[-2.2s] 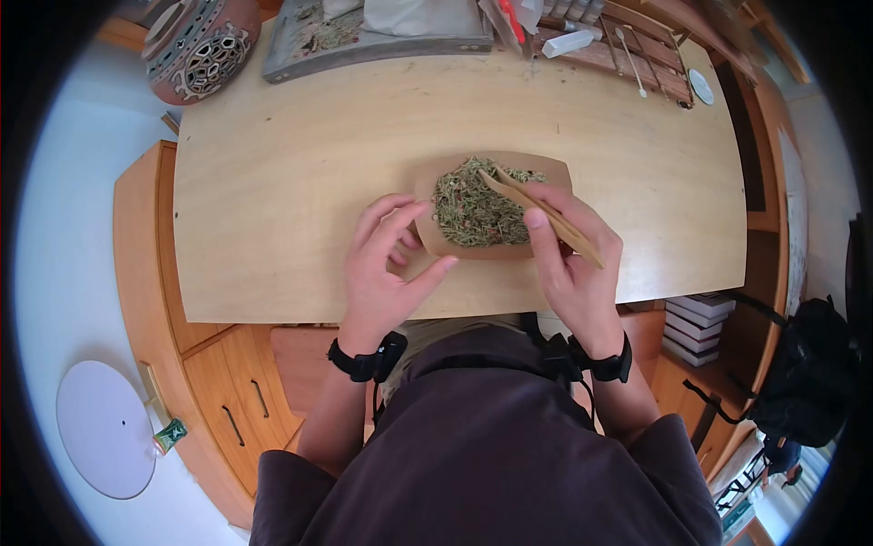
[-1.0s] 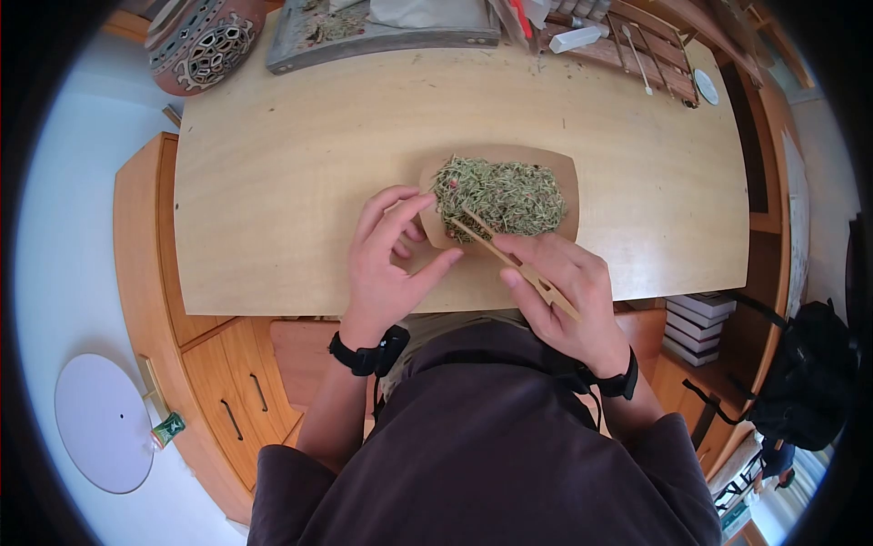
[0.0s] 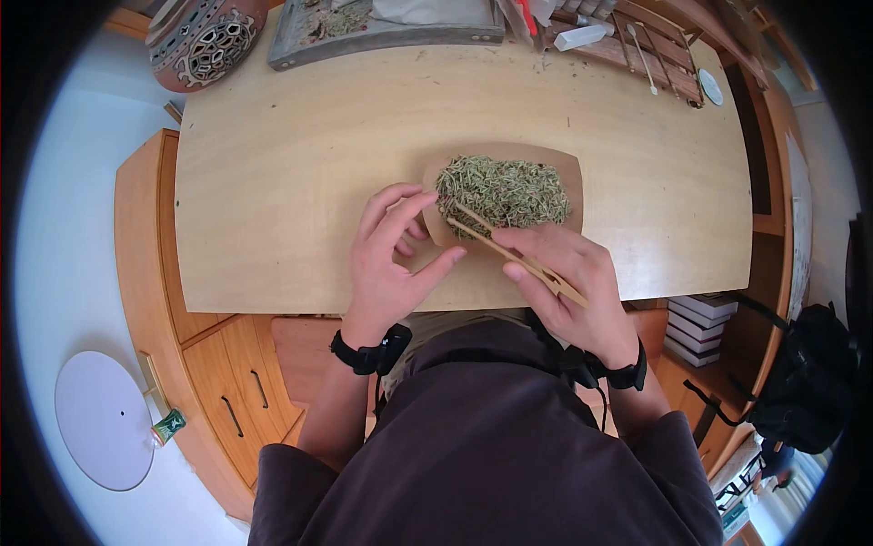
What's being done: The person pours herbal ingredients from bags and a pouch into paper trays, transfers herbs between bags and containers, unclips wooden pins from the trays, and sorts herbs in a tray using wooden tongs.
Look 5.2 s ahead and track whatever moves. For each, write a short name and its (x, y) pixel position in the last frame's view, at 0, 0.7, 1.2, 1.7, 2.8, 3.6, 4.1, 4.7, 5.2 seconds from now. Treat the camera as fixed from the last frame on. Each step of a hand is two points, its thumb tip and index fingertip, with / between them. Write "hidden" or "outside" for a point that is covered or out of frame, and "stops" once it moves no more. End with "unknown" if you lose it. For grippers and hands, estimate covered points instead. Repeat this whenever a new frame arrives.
wooden tongs: (518, 257) (598, 223) (604, 262) (612, 243) (622, 236) (620, 237) (615, 233) (625, 234) (622, 238)
left hand: (455, 252)/(436, 193) (453, 251)/(437, 196) (453, 250)/(435, 195) (444, 248)/(428, 195) (449, 233)/(429, 200) (439, 239)/(416, 203) (450, 242)/(424, 202) (442, 239)/(412, 193) (447, 238)/(424, 200)
right hand: (511, 265)/(505, 234) (589, 224)/(592, 203) (603, 258)/(602, 240) (609, 245)/(613, 232) (634, 236)/(629, 232) (636, 235)/(629, 230) (647, 234)/(635, 228) (649, 234)/(639, 228) (639, 235)/(634, 231)

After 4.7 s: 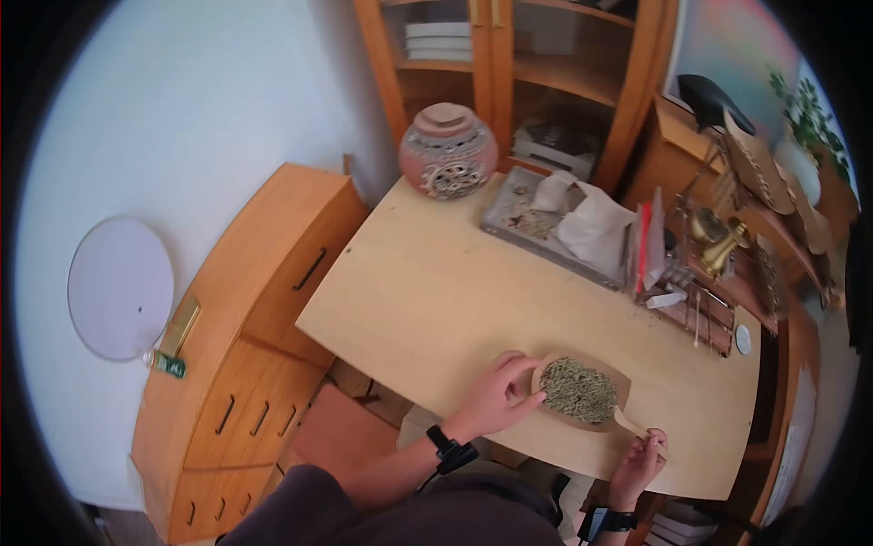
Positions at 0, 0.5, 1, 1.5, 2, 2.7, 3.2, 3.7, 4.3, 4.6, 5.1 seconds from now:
wooden tongs: (642, 434) (640, 435) (639, 436) (641, 432) (638, 436) (634, 441) (639, 428) (634, 416) (611, 399) (600, 393) (584, 400)
right hand: (658, 436)/(653, 432) (651, 435)/(649, 432) (650, 434)/(645, 431) (644, 432)/(643, 428) (635, 432)/(642, 429) (625, 438)/(633, 432) (633, 422)/(638, 420) (626, 410)/(635, 405) (601, 395)/(612, 387) (591, 390)/(602, 381) (574, 400)/(586, 388)

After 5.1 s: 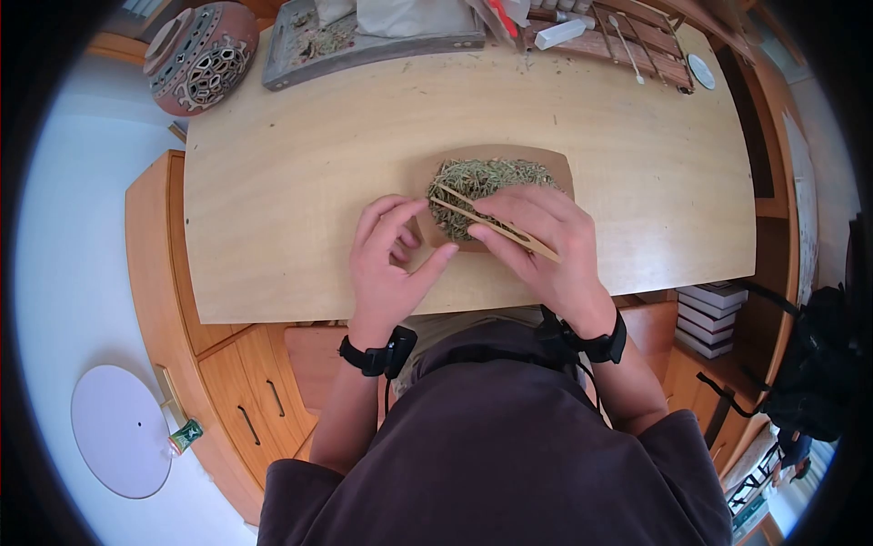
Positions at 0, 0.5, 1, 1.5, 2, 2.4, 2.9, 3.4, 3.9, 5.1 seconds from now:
wooden tongs: (495, 224) (528, 262) (579, 265) (610, 247) (604, 234) (587, 218) (566, 242) (583, 249) (618, 173) (593, 148)
left hand: (445, 249)/(423, 205) (444, 247)/(426, 208) (443, 248)/(428, 211) (446, 248)/(430, 211) (445, 248)/(429, 212) (442, 248)/(428, 212) (442, 248)/(428, 213) (444, 247)/(429, 212) (441, 247)/(429, 212) (415, 191)/(408, 183)
right hand: (480, 231)/(487, 205) (515, 268)/(518, 243) (567, 271)/(577, 248) (601, 251)/(612, 237) (594, 236)/(605, 220) (576, 220)/(586, 202) (552, 241)/(563, 222) (570, 252)/(580, 233) (626, 203)/(633, 174) (627, 225)/(617, 211)

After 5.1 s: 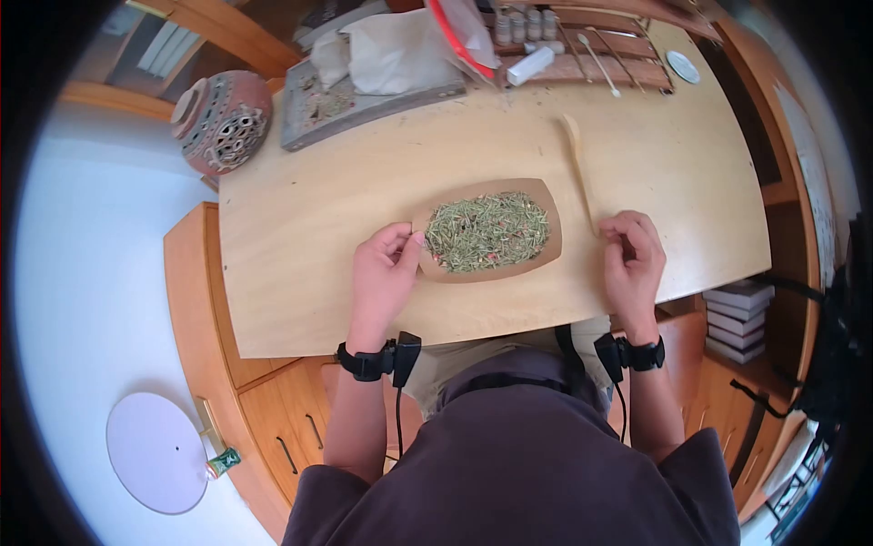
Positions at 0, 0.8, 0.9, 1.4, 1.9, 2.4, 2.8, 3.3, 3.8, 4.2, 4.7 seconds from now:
paper tray of green herbs: (486, 231) (299, 216) stops
paper tray of black sticks: hidden hidden hidden hidden hidden hidden hidden (641, 194) (379, 203) (366, 199) (366, 199)
left hand: (420, 234)/(414, 228) (297, 275)/(278, 272) (301, 279)/(279, 275) (450, 280)/(446, 273) (451, 283)/(446, 280) (448, 284)/(444, 283) (447, 287)/(441, 286) (447, 283)/(442, 285) (440, 285)/(433, 285) (444, 284)/(437, 284) (398, 253)/(392, 254)
right hand: (621, 241)/(608, 229) (619, 242)/(604, 225) (619, 242)/(604, 225) (616, 240)/(601, 226) (630, 222)/(619, 211) unknown

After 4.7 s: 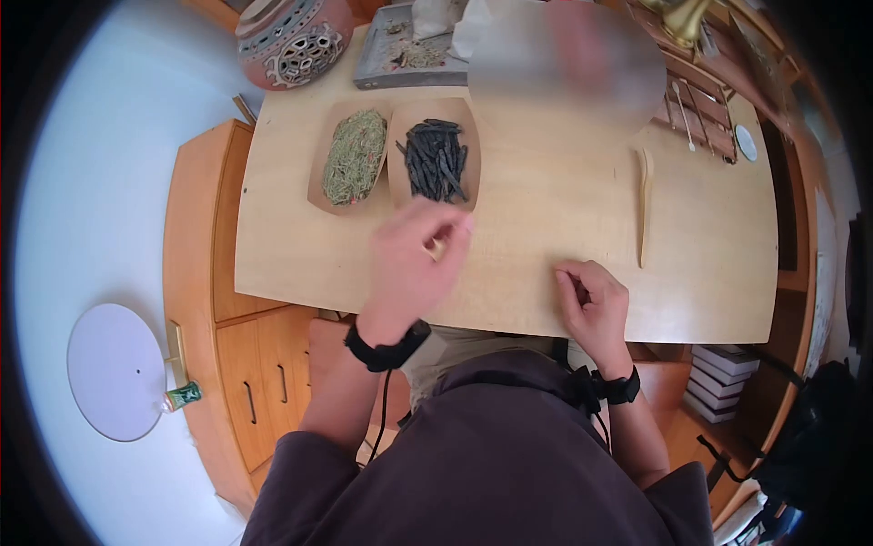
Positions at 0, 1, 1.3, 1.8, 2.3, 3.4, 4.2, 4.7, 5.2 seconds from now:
paper tray of orange-tan slices: hidden hidden hidden hidden hidden hidden (765, 237) (543, 170) (523, 161)
left hand: (468, 225)/(462, 223) (455, 173)/(452, 154) (486, 226)/(485, 218) (521, 282)/(516, 275) (517, 281)/(513, 278) (523, 285)/(514, 282) (522, 282)/(515, 281) (503, 268)/(496, 236) (491, 256)/(476, 217)
right hand: (565, 273)/(564, 271) (567, 276)/(568, 272) (569, 274)/(570, 272) (581, 286)/(586, 302) unknown

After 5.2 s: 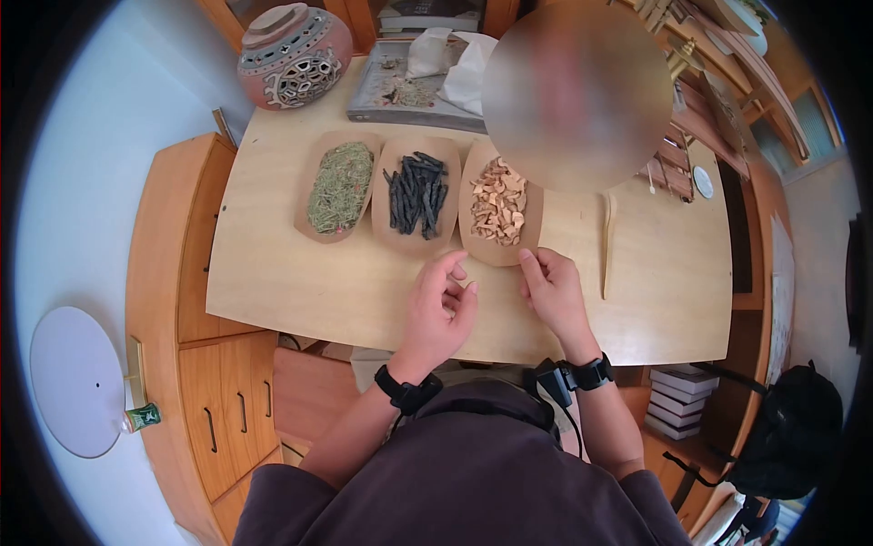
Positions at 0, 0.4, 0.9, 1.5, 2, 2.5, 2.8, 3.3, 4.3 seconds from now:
paper tray of small brown and white pieces: outside outside outside outside outside (797, 106) (654, 270) (582, 226) (583, 223)
left hand: (470, 288)/(459, 252) (475, 289)/(479, 259) (476, 288)/(479, 261) (478, 291)/(480, 266) (477, 295)/(479, 277) stops
right hand: (525, 250)/(523, 276) (524, 204)/(530, 202) (495, 233)/(491, 213) (534, 226)/(531, 209) (759, 36)/(747, 44) (822, 179)/(805, 154) (713, 313)/(697, 300) (608, 271)/(603, 260) (757, 165)/(756, 169)

